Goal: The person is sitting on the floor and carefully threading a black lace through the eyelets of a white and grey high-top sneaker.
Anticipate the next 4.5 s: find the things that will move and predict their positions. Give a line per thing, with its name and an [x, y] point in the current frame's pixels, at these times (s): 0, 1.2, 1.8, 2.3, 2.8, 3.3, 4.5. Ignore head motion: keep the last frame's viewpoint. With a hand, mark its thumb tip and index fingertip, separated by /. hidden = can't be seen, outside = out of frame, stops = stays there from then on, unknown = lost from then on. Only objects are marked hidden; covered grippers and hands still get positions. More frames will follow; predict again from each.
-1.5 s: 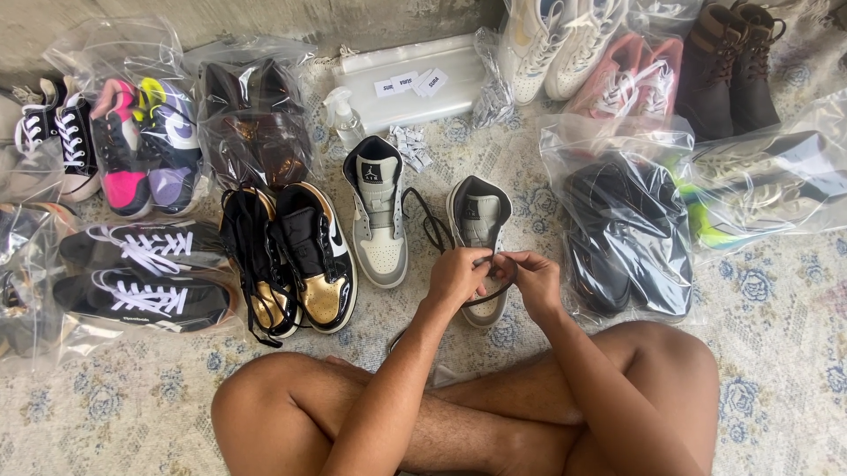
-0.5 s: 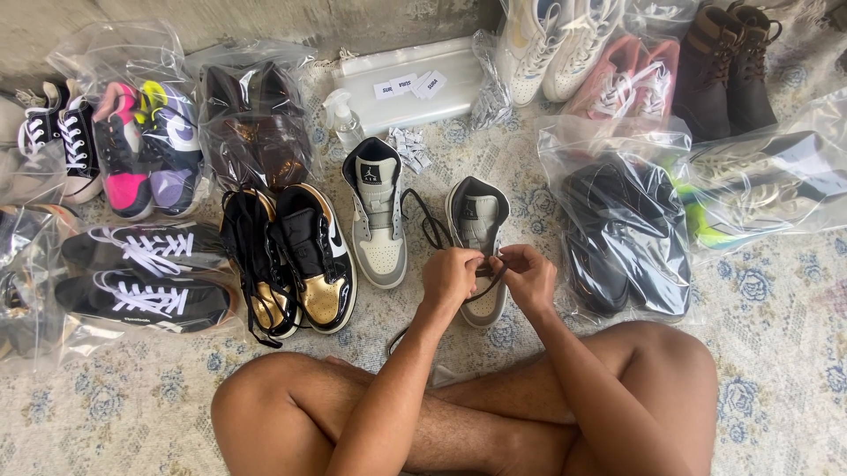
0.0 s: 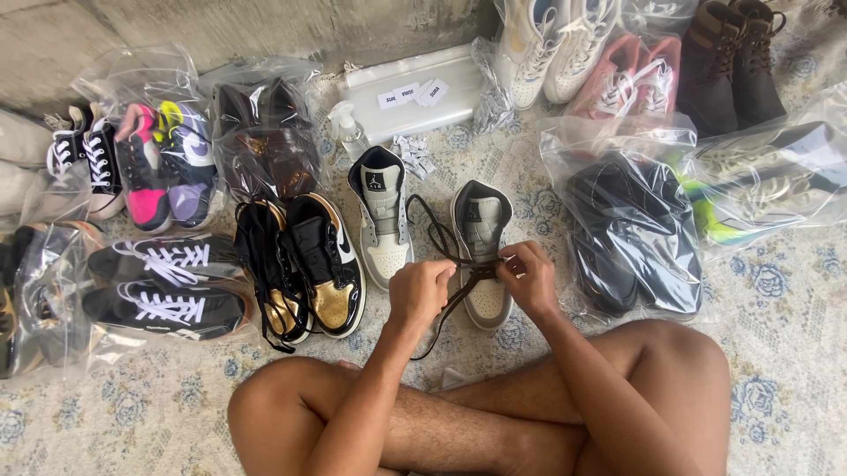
black shoelace: [476, 270] [482, 270] [484, 270] [483, 269] [484, 267] [486, 265] [506, 270]
left hand: [447, 272]/[453, 270] [416, 281]/[420, 276] [420, 281]/[419, 274] [418, 280]/[418, 274] [418, 281]/[418, 275] [417, 280]/[418, 274] [485, 270]/[484, 271]
right hand: [502, 264]/[502, 253] [569, 309]/[602, 321] [591, 306]/[581, 283] [613, 303]/[607, 294] [614, 251]/[590, 256] [641, 235]/[641, 261] [622, 246]/[625, 271]

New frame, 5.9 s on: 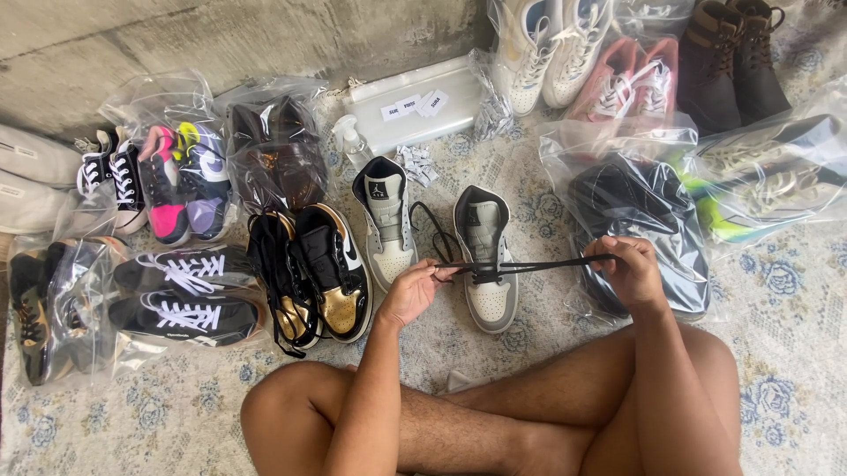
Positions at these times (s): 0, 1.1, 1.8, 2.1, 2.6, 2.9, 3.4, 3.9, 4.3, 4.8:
left hand: [432, 266]/[433, 265] [484, 260]/[480, 261] [466, 268]/[456, 273] [451, 269]/[447, 274] [440, 262]/[439, 265] [453, 263]/[452, 261] [487, 265]/[472, 263] [477, 266]/[468, 268] [459, 271]/[452, 272] [456, 273]/[448, 274]
right hand: [611, 239]/[614, 271] [522, 274]/[520, 286] [579, 256]/[578, 270] [585, 242]/[589, 264] [586, 235]/[587, 264] [559, 249]/[561, 270] [541, 253]/[545, 271] [548, 247]/[555, 266] [546, 248]/[559, 272] [539, 254]/[553, 276]

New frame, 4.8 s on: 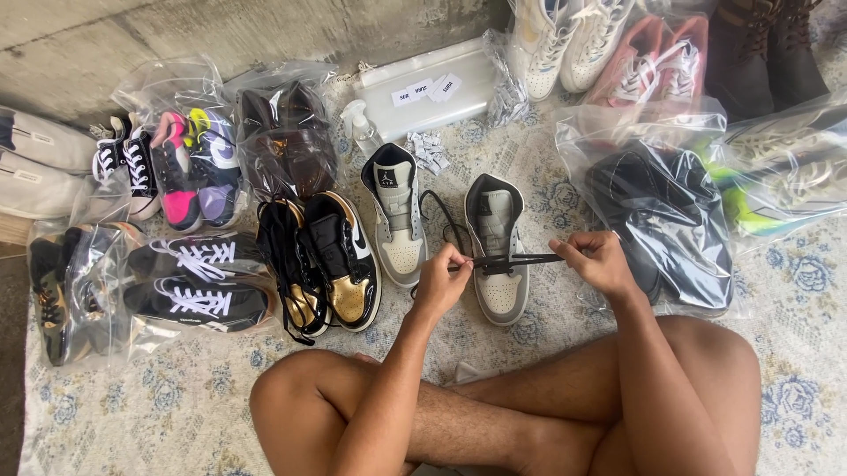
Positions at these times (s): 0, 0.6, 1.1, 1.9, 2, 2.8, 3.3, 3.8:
left hand: [470, 266]/[462, 267] [504, 253]/[495, 253] [482, 258]/[474, 259] [453, 285]/[447, 287] [453, 285]/[448, 286] [426, 301]/[422, 306] [428, 304]/[427, 312] [436, 274]/[431, 264]
right hand: [556, 247]/[571, 270] [542, 242]/[554, 265] [543, 243]/[559, 262] [553, 217]/[549, 252] [551, 221]/[546, 253] [527, 228]/[531, 259] [515, 236]/[520, 261] [524, 249]/[529, 251]

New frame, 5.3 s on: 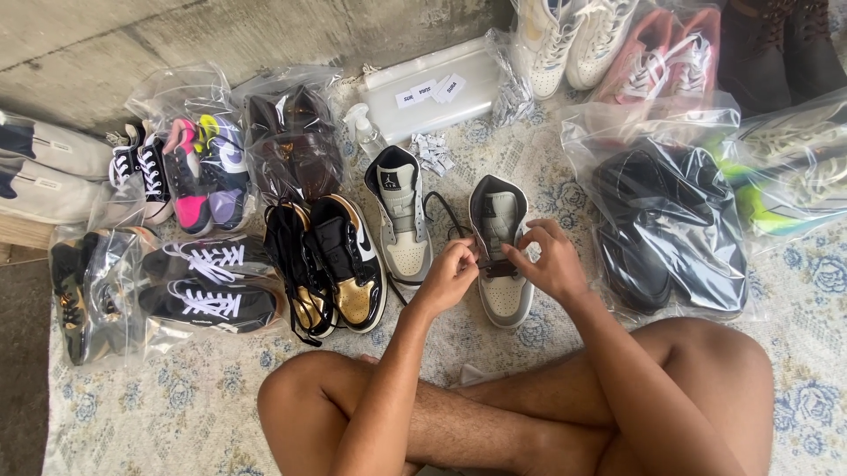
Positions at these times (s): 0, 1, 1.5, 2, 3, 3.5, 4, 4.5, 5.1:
left hand: [472, 269]/[469, 267] [444, 277]/[444, 283] [514, 321]/[514, 328] [492, 270]/[481, 274] [472, 271]/[467, 280] [480, 280]/[480, 284] [482, 285]/[479, 293] [485, 282]/[481, 287] [477, 250]/[466, 214]
right hand: [508, 249]/[524, 250] [513, 248]/[530, 247] [500, 279]/[512, 291] [518, 268]/[517, 269] [539, 267]/[539, 270] [523, 222]/[514, 211] [490, 208]/[495, 199] [486, 224]/[493, 215] [487, 238]/[477, 233]

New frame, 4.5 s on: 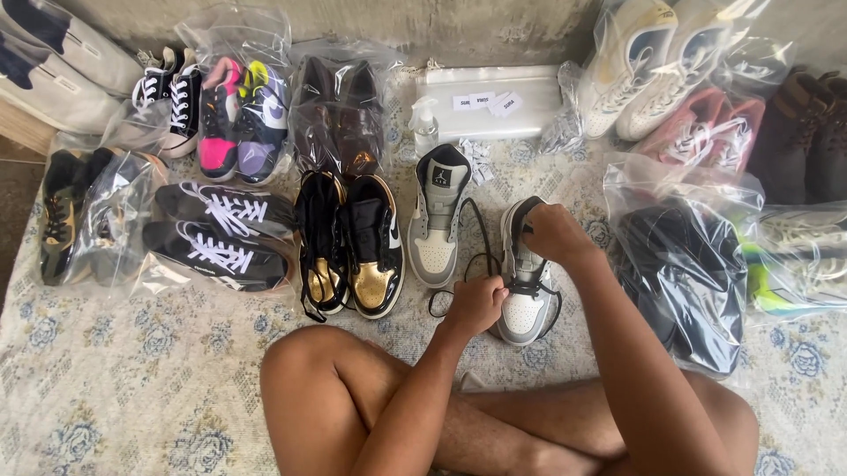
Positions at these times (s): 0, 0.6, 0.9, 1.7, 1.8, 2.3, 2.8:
left hand: [505, 293]/[498, 297] [519, 260]/[516, 223] [527, 245]/[525, 231] [523, 239]/[516, 237] [524, 238]/[515, 237] [527, 243]/[519, 246] [527, 244]/[524, 243]
right hand: [528, 237]/[534, 231] [536, 251]/[526, 244] [554, 251]/[541, 235] [562, 248]/[565, 235] [566, 246]/[568, 235] [558, 261]/[561, 250] [562, 256]/[564, 249]

